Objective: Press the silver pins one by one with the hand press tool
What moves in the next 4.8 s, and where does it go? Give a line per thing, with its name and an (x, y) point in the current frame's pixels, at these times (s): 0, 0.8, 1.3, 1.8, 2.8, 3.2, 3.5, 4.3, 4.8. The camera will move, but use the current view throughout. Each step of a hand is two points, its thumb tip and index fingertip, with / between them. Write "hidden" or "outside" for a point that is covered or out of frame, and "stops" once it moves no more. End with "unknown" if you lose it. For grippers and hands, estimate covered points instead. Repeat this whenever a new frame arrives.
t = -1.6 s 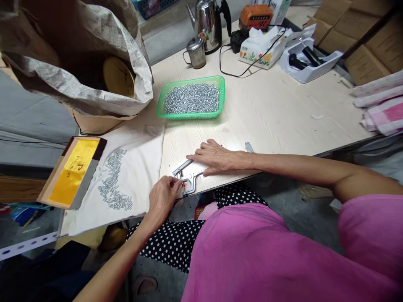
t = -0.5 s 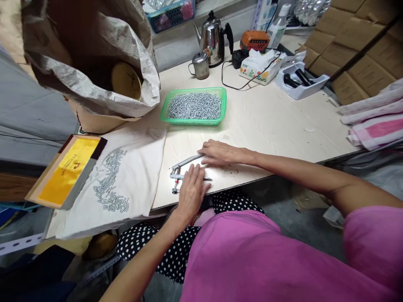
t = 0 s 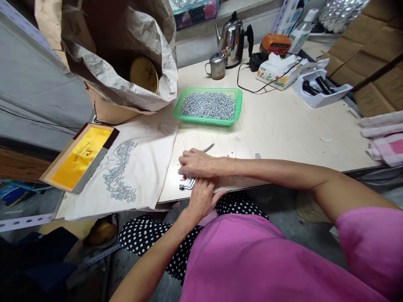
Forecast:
silver hand press tool: (190, 179) (192, 177) (190, 176) (195, 171) (195, 172) (195, 175) (195, 176) (200, 178) (206, 170)
small silver pin: hidden hidden hidden (142, 173) (186, 177) (186, 182) (186, 183) hidden hidden
left hand: (224, 191)/(220, 176) (122, 186)/(125, 185) (120, 180)/(125, 182) (142, 173)/(142, 176) (188, 177)/(184, 182) (192, 184)/(184, 188) (193, 185)/(185, 189) (203, 181)/(201, 165) (208, 175)/(205, 166)
right hand: (186, 172)/(186, 172) (180, 179)/(185, 178) (173, 170)/(177, 171) (195, 156)/(198, 154) (211, 173)/(208, 176) (206, 178)/(204, 167) (209, 180)/(199, 154) (208, 179)/(199, 160) (212, 172)/(213, 166)

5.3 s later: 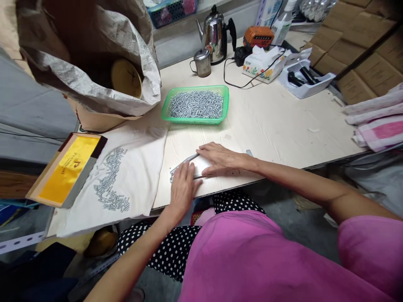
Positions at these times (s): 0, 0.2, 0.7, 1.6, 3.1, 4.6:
silver hand press tool: (193, 172) (185, 178) (176, 174) (172, 180) (185, 178) (187, 179)
left hand: (200, 179)/(196, 163) (210, 207)/(208, 187) (165, 209)/(169, 199) (112, 170)/(118, 171) (179, 189)/(176, 194) (182, 192)/(179, 197)
right hand: (202, 174)/(197, 155) (191, 167)/(184, 163) (177, 191)/(179, 193) (189, 160)/(187, 163) (196, 177)/(199, 179) (201, 181)/(188, 158)

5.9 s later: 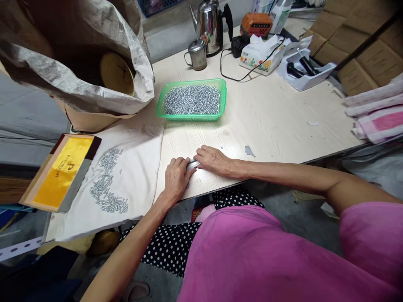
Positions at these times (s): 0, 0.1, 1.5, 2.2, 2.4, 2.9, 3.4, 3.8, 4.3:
silver hand press tool: (191, 167) (190, 164) (178, 178) (182, 178) (182, 177) (182, 177) (183, 180) (183, 181) (188, 180)
small silver pin: hidden hidden hidden (170, 184) (173, 187) (174, 186) (175, 190) (175, 190) hidden
left hand: (194, 168)/(190, 161) (193, 169)/(189, 158) (116, 173)/(121, 178) (171, 183)/(168, 186) (177, 186)/(173, 192) (179, 187)/(171, 194) (182, 193)/(173, 199) (181, 194)/(175, 198) (193, 184)/(187, 170)
right hand: (196, 164)/(196, 161) (196, 168)/(195, 158) (174, 100)/(168, 98) (197, 175)/(199, 176) (197, 175)/(199, 176) (197, 174)/(199, 176) (194, 177)/(197, 173) (197, 184)/(183, 158) (195, 180)/(184, 165)

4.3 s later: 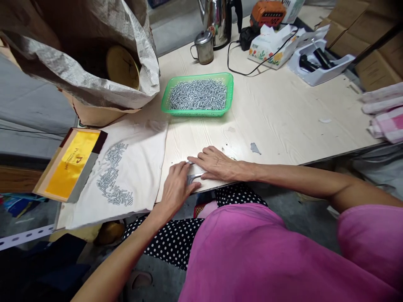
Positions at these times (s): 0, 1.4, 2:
silver hand press tool: (191, 176) (182, 181) (185, 179)
left hand: (196, 180)/(191, 166) (216, 194)/(210, 178) (139, 170)/(144, 166)
right hand: (199, 176)/(188, 161) (178, 182)/(180, 182) (172, 96)/(172, 100)

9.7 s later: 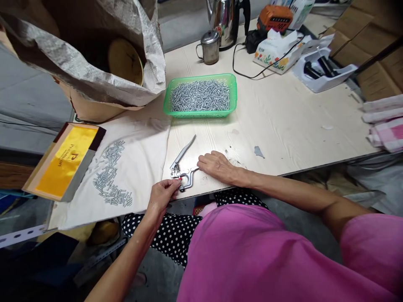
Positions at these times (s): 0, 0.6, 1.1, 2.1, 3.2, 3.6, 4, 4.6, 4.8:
silver hand press tool: (187, 171) (186, 173) (187, 174) (188, 174) (190, 152) (185, 167) (186, 170) (182, 171) (182, 171)
left hand: (185, 180)/(180, 185) (187, 180)/(178, 186) (191, 182)/(182, 189) (185, 184)/(180, 194) (197, 164)/(197, 153) (213, 174)/(208, 160) (210, 206)/(216, 198) (111, 180)/(115, 181) (113, 177)/(116, 178)
right hand: (200, 165)/(202, 168) (201, 164)/(201, 168) (201, 165)/(201, 169) (200, 171)/(198, 156) (199, 160)/(197, 149) (185, 146)/(184, 146) (176, 181)/(180, 180) (191, 102)/(189, 94) (194, 148)/(192, 148)

